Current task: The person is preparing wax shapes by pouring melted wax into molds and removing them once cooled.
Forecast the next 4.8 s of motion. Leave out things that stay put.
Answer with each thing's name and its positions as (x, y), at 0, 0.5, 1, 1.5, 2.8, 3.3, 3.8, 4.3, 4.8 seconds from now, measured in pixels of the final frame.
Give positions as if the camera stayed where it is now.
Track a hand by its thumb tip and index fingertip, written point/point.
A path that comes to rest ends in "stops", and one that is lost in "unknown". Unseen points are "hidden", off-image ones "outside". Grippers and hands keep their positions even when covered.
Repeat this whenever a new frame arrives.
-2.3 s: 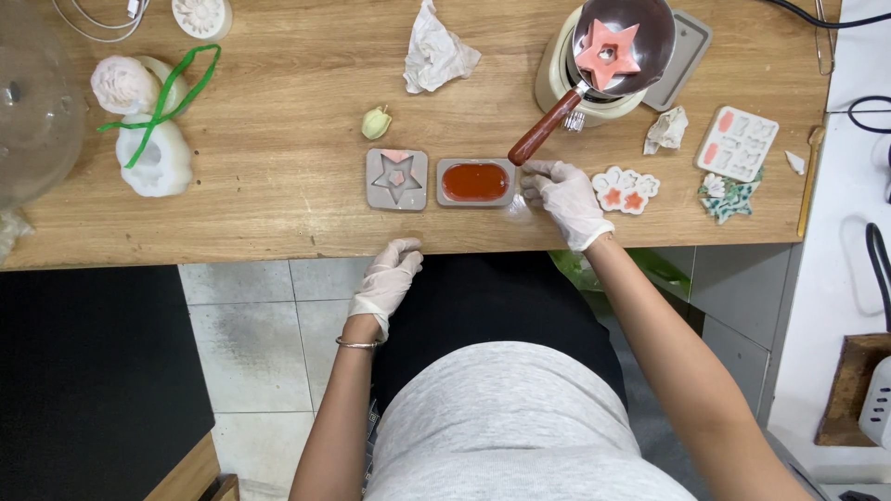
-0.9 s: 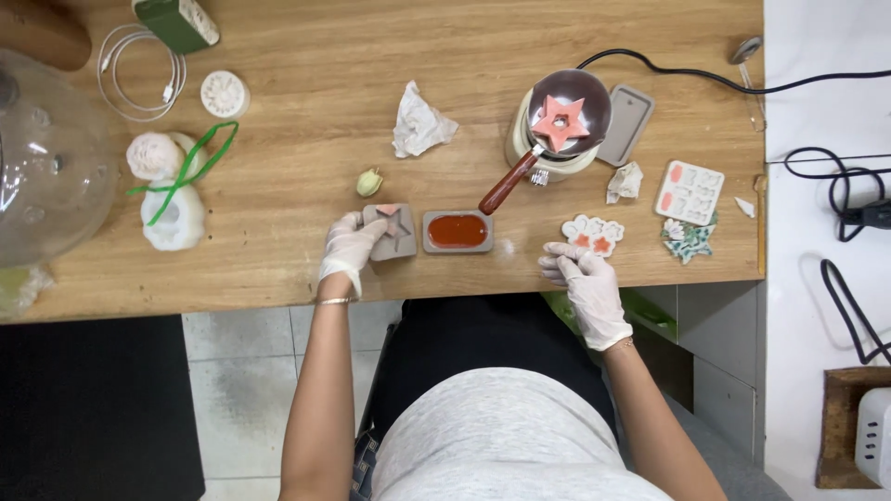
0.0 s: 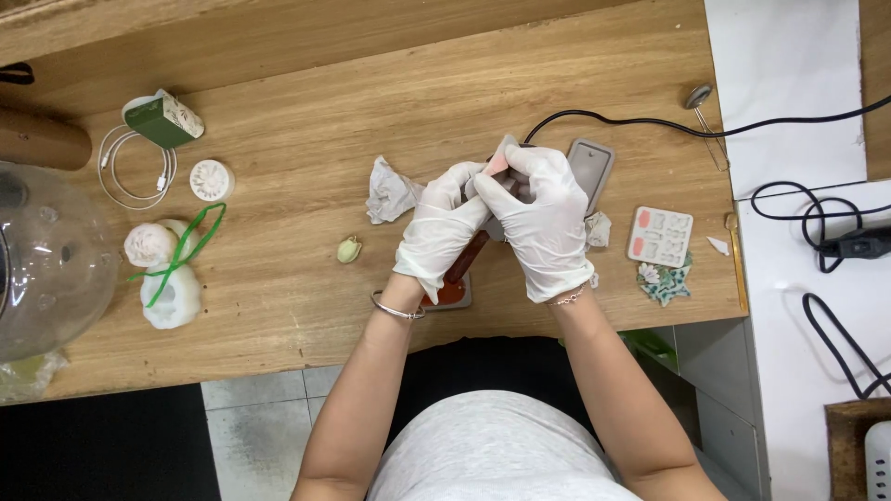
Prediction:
grey silicone star mold: (504, 174) (502, 202) (501, 198) (495, 193) (490, 182) (488, 180) (484, 168) (481, 174) (483, 165)
left hand: (497, 188)/(502, 174) (503, 200)/(503, 177) (499, 191)/(503, 168) (489, 188)/(498, 168) (480, 168)/(489, 163) (477, 167)/(488, 157) (477, 162)/(481, 144) (468, 168)/(473, 148) (469, 163)/(470, 142)
right hand: (479, 181)/(495, 165) (517, 172)/(517, 164) (519, 166)/(520, 165) (498, 174)/(509, 153) (510, 174)/(506, 150) (517, 167)/(509, 153) (507, 167)/(513, 161) (496, 173)/(499, 169) (510, 173)/(515, 165)

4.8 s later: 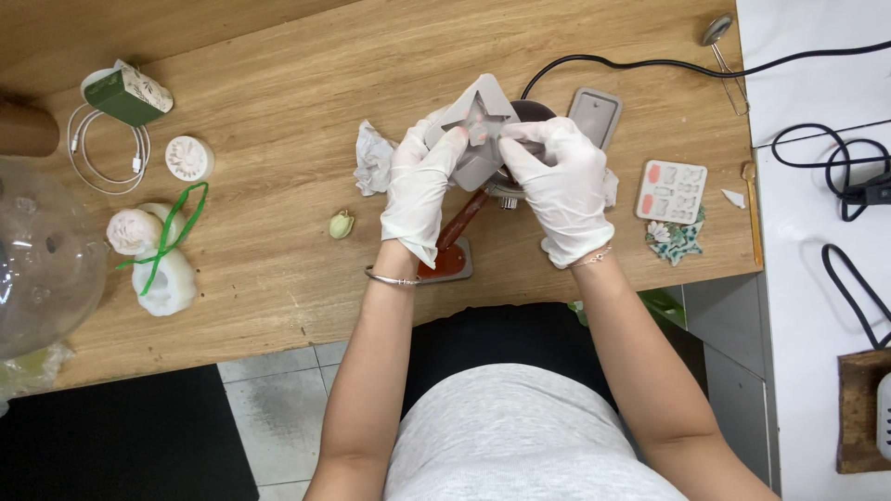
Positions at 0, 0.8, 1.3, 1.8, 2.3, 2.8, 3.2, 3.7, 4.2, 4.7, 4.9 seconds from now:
grey silicone star mold: (475, 132) (476, 138) (478, 149) (472, 156) (465, 169) (466, 154) (489, 159) (487, 163) (477, 156) stops
left hand: (460, 132)/(460, 108) (462, 131)/(460, 119) (463, 137)/(466, 126) (460, 136)/(464, 134) (455, 143)/(461, 146) (452, 130)/(453, 135) (484, 135)/(484, 122) (484, 139)/(488, 133) (462, 133)/(468, 133) stops
right hand: (505, 140)/(509, 130) (515, 134)/(525, 122) (513, 139)/(513, 130) (489, 153)/(484, 125) (480, 166)/(483, 149) (525, 141)/(528, 126) (499, 145)/(510, 107) (511, 137)/(509, 131) (509, 132)/(513, 108) (483, 129)/(483, 127) (496, 113)/(492, 110)

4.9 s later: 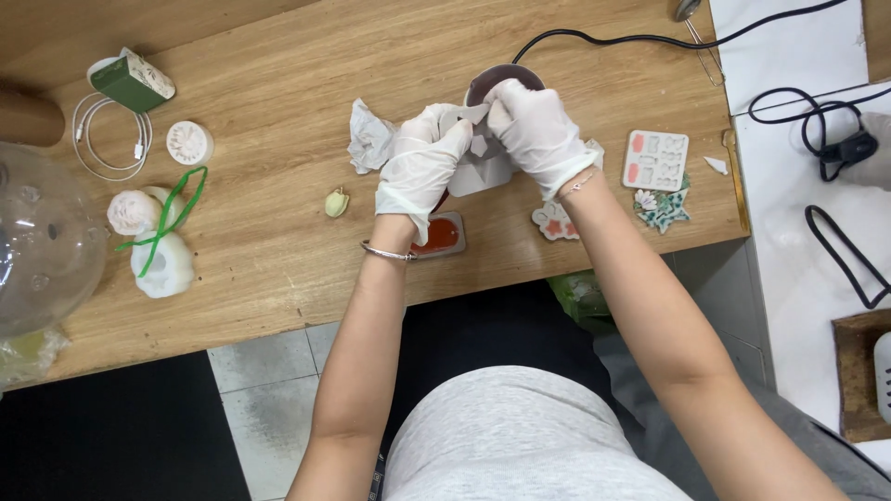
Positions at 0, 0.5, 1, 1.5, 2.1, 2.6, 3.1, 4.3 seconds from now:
left hand: (467, 123)/(472, 120) (451, 116)/(458, 108) (448, 124)/(455, 115) (447, 102)/(459, 103) (450, 104)/(460, 122) (443, 99)/(459, 106) (447, 104)/(465, 114) (453, 114)/(461, 132)
right hand: (496, 99)/(492, 96) (481, 105)/(483, 86) (520, 70)/(513, 70) (502, 108)/(497, 103) (469, 115)/(474, 114) (483, 107)/(493, 79) (484, 103)/(486, 95) (470, 122)/(470, 112)

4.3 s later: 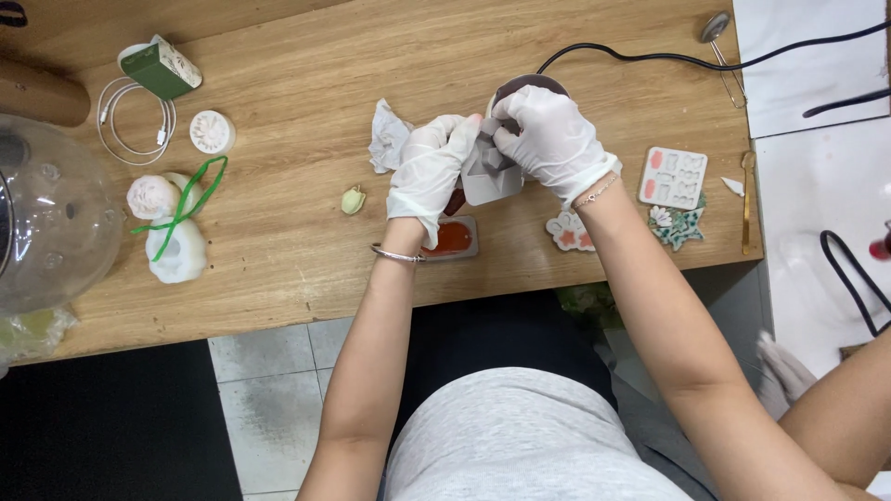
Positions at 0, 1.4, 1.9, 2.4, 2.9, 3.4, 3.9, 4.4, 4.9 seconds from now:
grey silicone star mold: (489, 159) (496, 114) (493, 99) (494, 106) (483, 108) (489, 103) (470, 117) (488, 121) (515, 157)
small white pointed scraper: (734, 185) (734, 185) (734, 185) (734, 185) (734, 185) (734, 185) (734, 185) (734, 185) (726, 207)
left hand: (477, 120)/(483, 138) (471, 116)/(467, 98) (468, 109)/(459, 92) (474, 120)/(472, 99) (461, 119)/(460, 103) (467, 122)/(475, 103) (453, 121)/(468, 109) (478, 130)/(494, 106) (489, 141)/(517, 119)
right hand: (493, 129)/(494, 119) (498, 140)/(503, 139) (517, 125)/(523, 110) (523, 124)/(521, 138) (540, 111)/(538, 112) (478, 145)/(485, 135) (515, 144)/(522, 136) (655, 186)/(680, 163) (729, 211)/(739, 210)

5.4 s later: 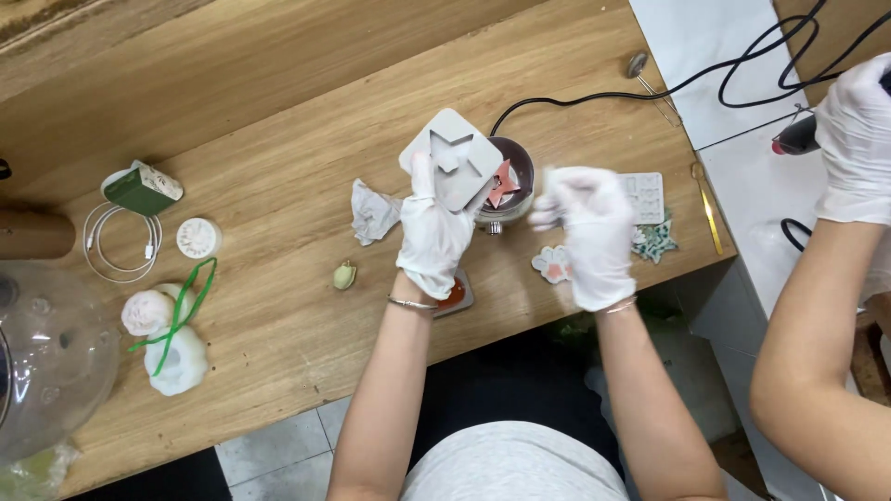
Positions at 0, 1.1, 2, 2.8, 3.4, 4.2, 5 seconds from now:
grey silicone star mold: (450, 160) (472, 109) (471, 95) (457, 132) (457, 149) (452, 152) (446, 174)
small white pointed scraper: hidden (470, 154) (486, 140) (522, 210) (558, 168) (500, 186) (476, 165)
left hand: (416, 154)/(450, 141) (439, 113)/(484, 107) (450, 99)/(473, 95) (475, 147)/(459, 109) (487, 164)/(470, 132) (450, 141)/(452, 131) (424, 156)/(438, 155)
right hand: (554, 181)/(558, 178) (480, 168)/(481, 158) (490, 151)/(496, 145) (533, 234)/(523, 212) (571, 174)/(577, 158) (509, 194)/(513, 179) (485, 177)/(485, 168)

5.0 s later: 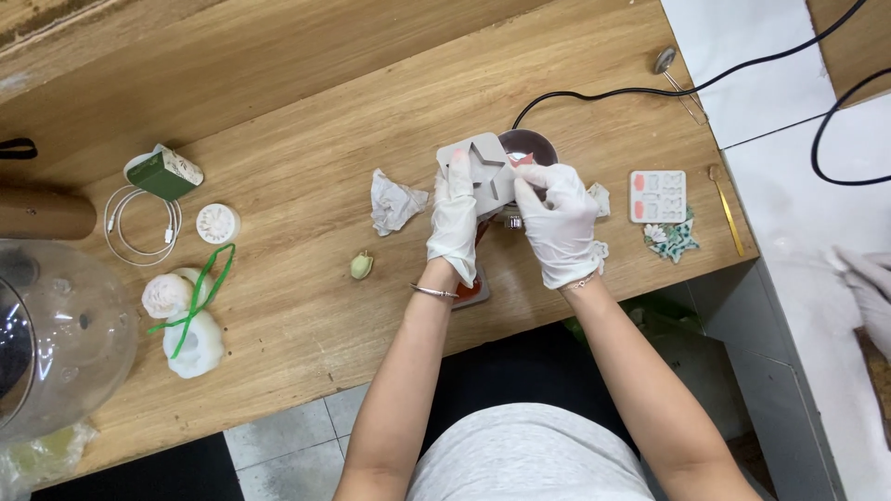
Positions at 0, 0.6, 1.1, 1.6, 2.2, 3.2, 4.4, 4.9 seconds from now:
grey silicone star mold: (476, 174) (486, 182) (485, 182) (494, 187) (501, 171) (484, 166) (502, 180) (500, 180)
small white pointed scraper: (512, 168) (495, 166) (491, 167) (508, 143) (502, 171) (546, 182) (515, 176) (517, 177)
left hand: (456, 155)/(467, 153) (432, 156)/(485, 150) (438, 151)/(491, 157) (453, 153)/(501, 159) (450, 142)/(506, 145) (438, 132)/(491, 137) (487, 151)/(497, 154) (470, 149)/(492, 158)
right hand: (518, 180)/(520, 170) (504, 173)/(510, 169) (496, 172)/(499, 168) (511, 151)/(514, 149) (505, 177)/(511, 172) (552, 196)/(548, 188) (523, 188)/(525, 176) (529, 187)/(530, 175)

